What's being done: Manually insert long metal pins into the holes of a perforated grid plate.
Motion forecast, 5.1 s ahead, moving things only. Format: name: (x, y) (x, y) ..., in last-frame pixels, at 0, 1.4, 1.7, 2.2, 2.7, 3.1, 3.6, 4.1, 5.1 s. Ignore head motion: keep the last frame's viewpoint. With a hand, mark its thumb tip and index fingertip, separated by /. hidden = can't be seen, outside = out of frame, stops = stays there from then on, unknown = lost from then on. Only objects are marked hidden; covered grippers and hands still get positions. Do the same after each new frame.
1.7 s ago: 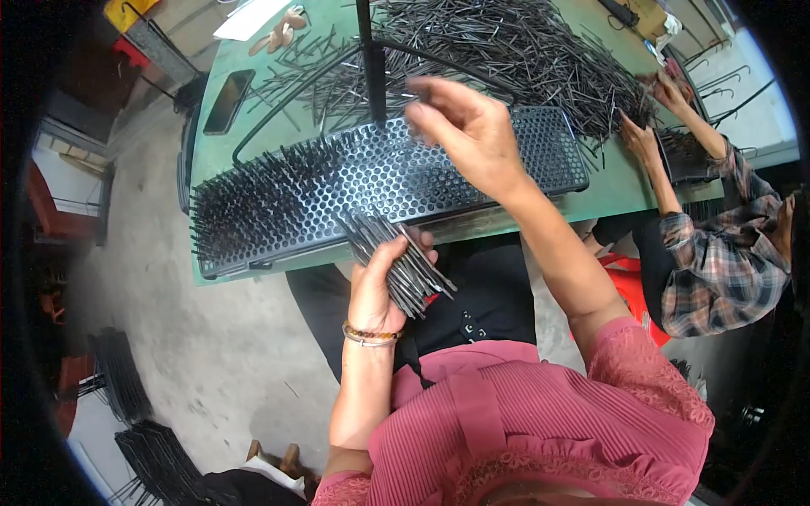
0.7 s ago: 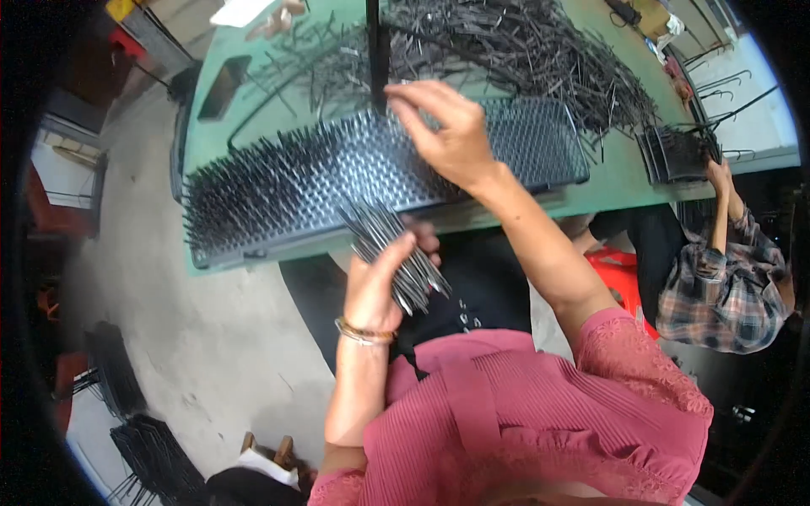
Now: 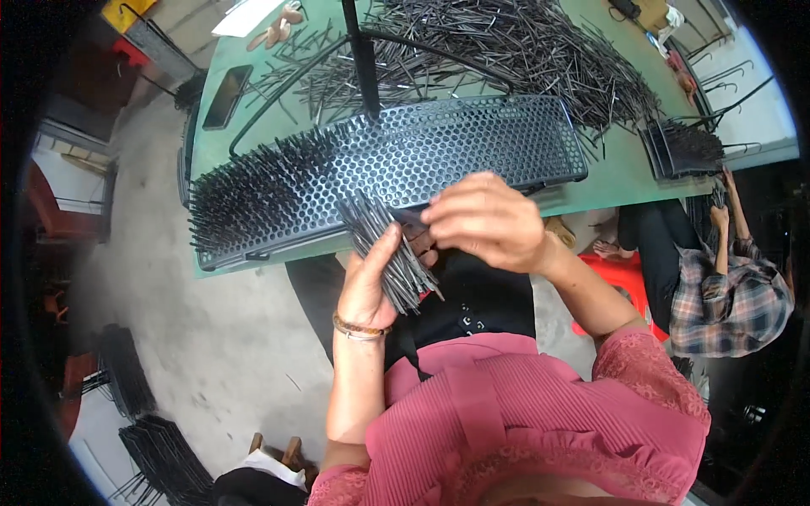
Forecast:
left hand: (391, 228)/(407, 219) (405, 242)/(410, 230) (405, 242)/(410, 230) (407, 241)/(413, 227) (416, 247)/(421, 231) (416, 244)/(420, 234) (410, 239)/(417, 230) (411, 234)/(420, 226) (403, 242)/(414, 240)
right hand: (447, 238)/(442, 230) (348, 97)/(350, 87) (338, 109)/(341, 97) (342, 114)/(346, 104) (345, 110)/(350, 101) (352, 114)/(356, 104) (355, 120)/(359, 107) (353, 101)/(361, 93) (342, 111)/(356, 98)

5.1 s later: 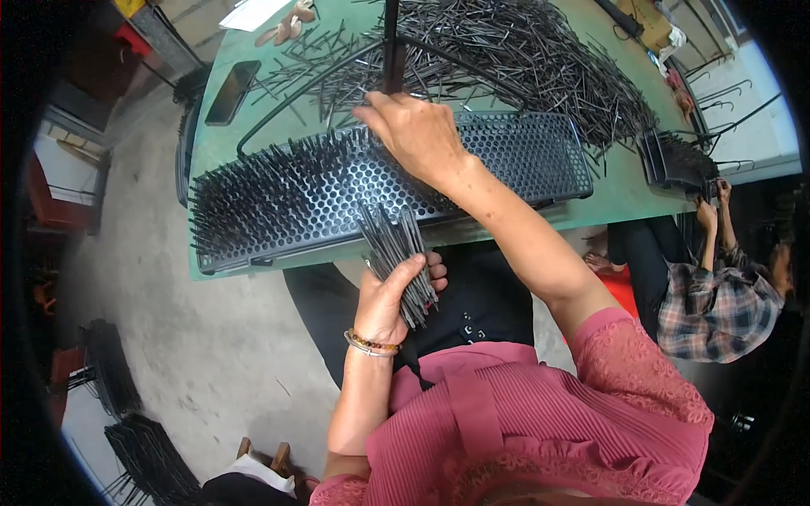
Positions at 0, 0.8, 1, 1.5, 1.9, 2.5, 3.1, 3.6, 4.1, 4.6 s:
bundle of long metal pins: (400, 262) (382, 254) (388, 255) (402, 247) (407, 253) (406, 259) (408, 262) (408, 258) (413, 265) (407, 261)
few long metal pins: hidden hidden hidden (427, 214) (438, 117) hidden hidden hidden hidden hidden
left hand: (418, 255)/(428, 252) (411, 249)/(414, 240) (412, 251)/(410, 232) (426, 243)/(425, 232) (427, 248)/(432, 242) (428, 255)/(429, 247) (429, 257)/(431, 250) (429, 254)/(435, 246) (437, 262)/(442, 252) (431, 260)/(438, 254)
right hand: (363, 117)/(376, 106) (398, 212)/(401, 206) (406, 221)/(406, 222) (421, 210)/(414, 207) (451, 108)/(449, 97) (409, 112)/(407, 99) (407, 126)/(409, 107) (411, 115)/(413, 73) (410, 123)/(407, 106) (393, 143)/(397, 137)

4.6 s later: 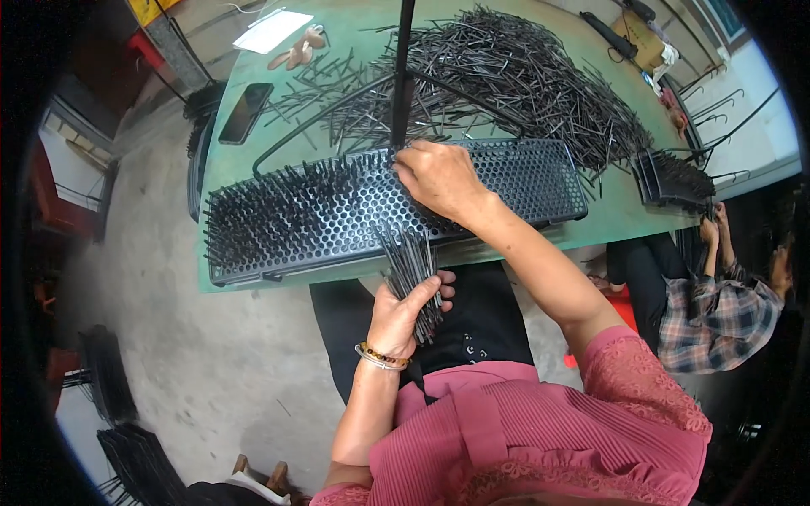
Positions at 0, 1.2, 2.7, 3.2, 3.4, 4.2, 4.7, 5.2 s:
bundle of long metal pins: (413, 278) (413, 279) (405, 268) (396, 269) (395, 267) (400, 275) stops
few long metal pins: hidden hidden (427, 241) (411, 225) (405, 220) (374, 147) hidden hidden
left hand: (435, 277)/(441, 272) (435, 278)/(435, 269) (429, 270)/(430, 261) (416, 264)/(420, 261) (410, 261)/(415, 255) (413, 264)/(426, 266) unknown
right hand: (401, 167)/(404, 161) (397, 156)/(397, 149) (418, 214)/(422, 226) (406, 191)/(406, 202) (401, 190)/(404, 201) (380, 131)/(385, 124) (365, 147)/(370, 138) (362, 161)/(358, 147)

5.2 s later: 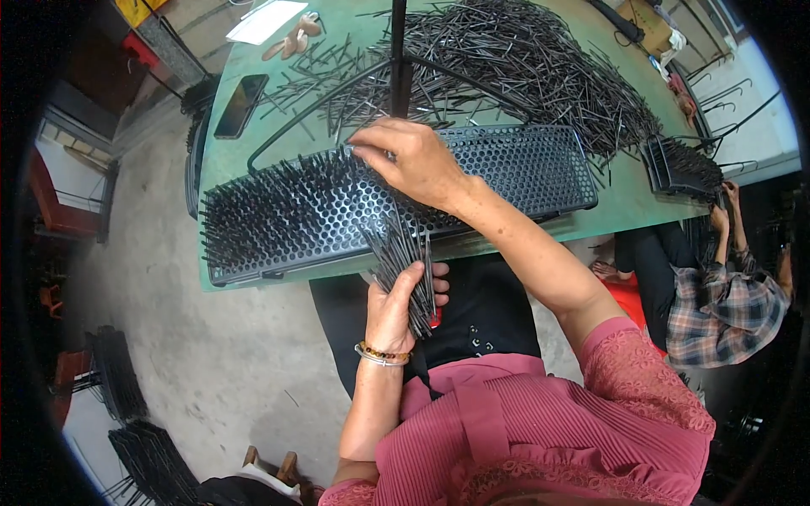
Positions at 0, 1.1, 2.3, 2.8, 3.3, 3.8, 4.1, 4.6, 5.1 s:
few long metal pins: hidden (421, 228) (388, 144) hidden hidden hidden hidden hidden hidden
few long metal pins: hidden hidden hidden hidden hidden (424, 252) (409, 189) (371, 153) hidden
left hand: (417, 264)/(429, 261) (430, 267)/(436, 260) (431, 268)/(439, 265) (433, 268)/(438, 263) (428, 269)/(434, 258) (419, 264)/(424, 248) stops
right hand: (361, 154)/(356, 138) (411, 208)/(413, 213) (402, 130)/(401, 119) (390, 147)/(385, 135) (387, 149)/(385, 132) (411, 227)/(416, 233) (407, 158)/(403, 167) (376, 128)/(380, 119) (366, 160)/(367, 150)

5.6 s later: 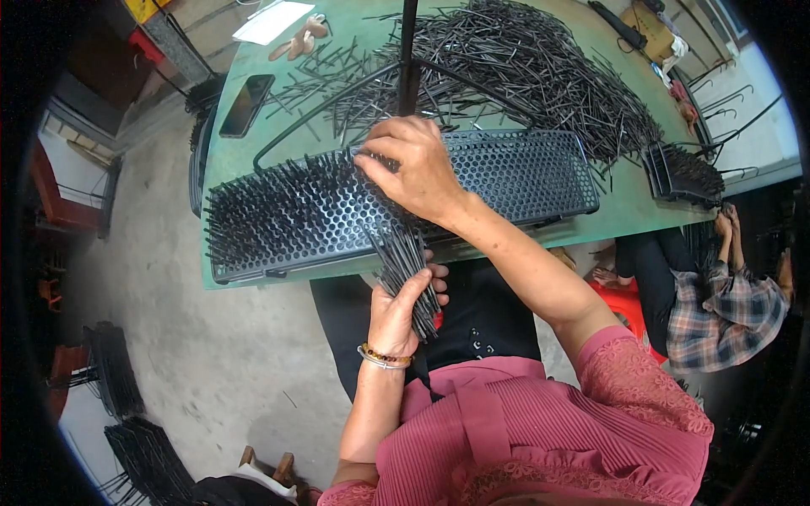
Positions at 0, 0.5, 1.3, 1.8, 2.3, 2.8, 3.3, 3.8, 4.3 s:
few long metal pins: hidden hidden hidden (433, 161) (405, 136) (408, 140) (399, 143) hidden hidden
right hand: (367, 162)/(370, 152) (373, 156)/(377, 149) (399, 192)/(404, 187) (440, 129)/(430, 131) (417, 118)/(409, 110) (421, 119)/(413, 114) (413, 137)/(408, 117) (412, 145)/(391, 118) (393, 158)/(377, 134)

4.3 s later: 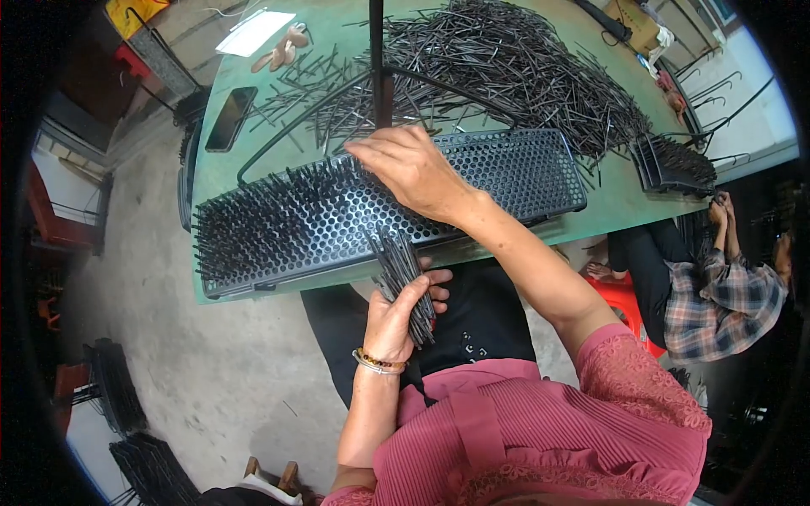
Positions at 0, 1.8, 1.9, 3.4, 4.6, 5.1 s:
right hand: (374, 167)/(356, 143) (398, 227)/(396, 221) (398, 230)/(397, 226) (382, 144)/(380, 133) (377, 151)/(377, 137) (385, 160)/(383, 146)

